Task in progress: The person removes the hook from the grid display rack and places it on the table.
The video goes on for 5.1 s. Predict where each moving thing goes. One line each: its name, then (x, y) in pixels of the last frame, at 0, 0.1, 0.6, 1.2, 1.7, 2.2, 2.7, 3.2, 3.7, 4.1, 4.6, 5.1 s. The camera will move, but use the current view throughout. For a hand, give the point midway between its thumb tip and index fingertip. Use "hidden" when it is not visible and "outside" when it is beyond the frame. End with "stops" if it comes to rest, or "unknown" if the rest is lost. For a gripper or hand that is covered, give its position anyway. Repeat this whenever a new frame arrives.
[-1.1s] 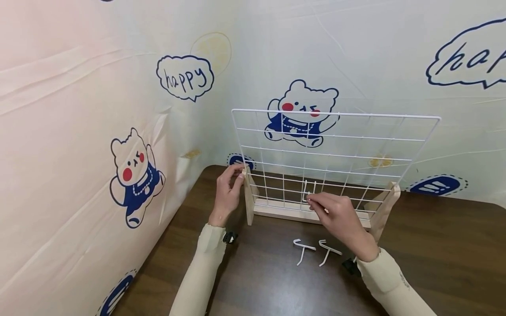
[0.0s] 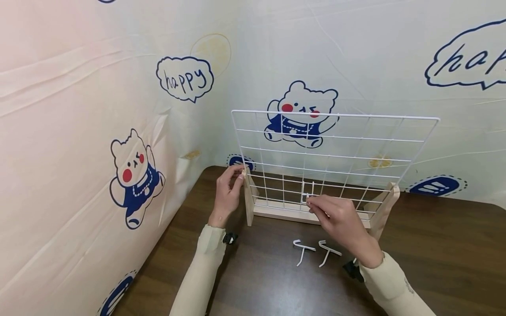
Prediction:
white metal hook: (307, 195) (307, 196) (300, 199) (292, 205) (290, 211) (284, 217) (279, 221) (278, 225) (277, 227) (277, 229) (277, 233) (277, 234)
right hand: (300, 203) (299, 204) (293, 210) (285, 216) (279, 220) (276, 226) (278, 232) (279, 235) (278, 237) (279, 239) (277, 241) (278, 245)

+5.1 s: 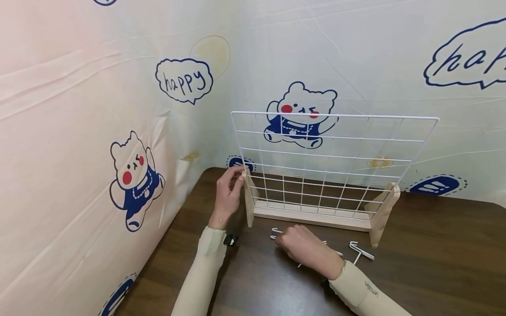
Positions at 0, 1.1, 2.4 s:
right hand: (279, 246) (274, 255) (275, 255)

